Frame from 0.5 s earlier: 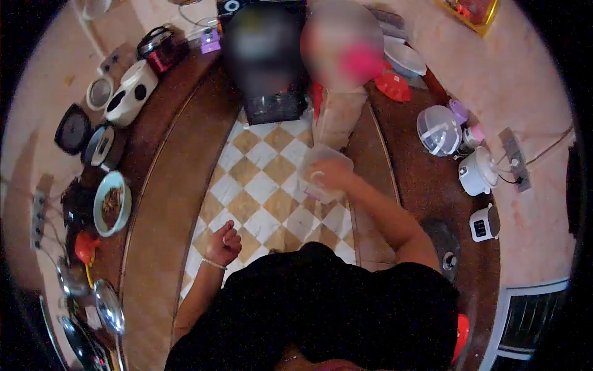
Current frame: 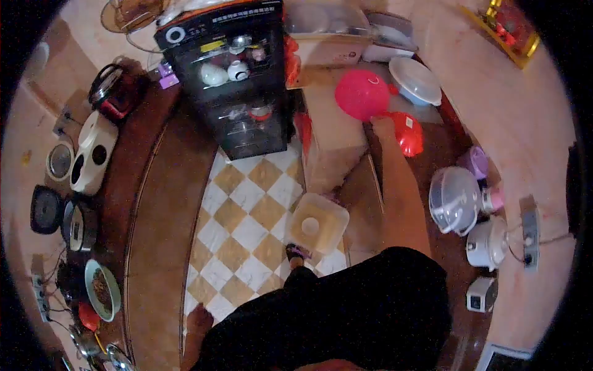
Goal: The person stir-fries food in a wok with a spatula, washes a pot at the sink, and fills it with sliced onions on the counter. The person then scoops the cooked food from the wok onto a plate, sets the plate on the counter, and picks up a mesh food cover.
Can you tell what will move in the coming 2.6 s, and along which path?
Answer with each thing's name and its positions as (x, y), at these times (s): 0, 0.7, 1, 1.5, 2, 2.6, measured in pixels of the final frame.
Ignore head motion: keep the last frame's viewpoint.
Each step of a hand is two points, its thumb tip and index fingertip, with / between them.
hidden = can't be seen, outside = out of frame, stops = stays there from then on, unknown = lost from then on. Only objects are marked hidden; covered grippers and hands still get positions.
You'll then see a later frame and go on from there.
pink mesh food cover: (361, 94) (363, 99) (363, 76) (299, 289) outside outside
left hand: (206, 312)/(204, 313) (223, 306)/(223, 307) (222, 298)/(222, 298) (220, 276)/(224, 275) (310, 364)/(307, 367) outside
right hand: (370, 121)/(373, 120) (377, 76)/(380, 77) (384, 49)/(386, 50) (300, 260)/(307, 254) outside outside

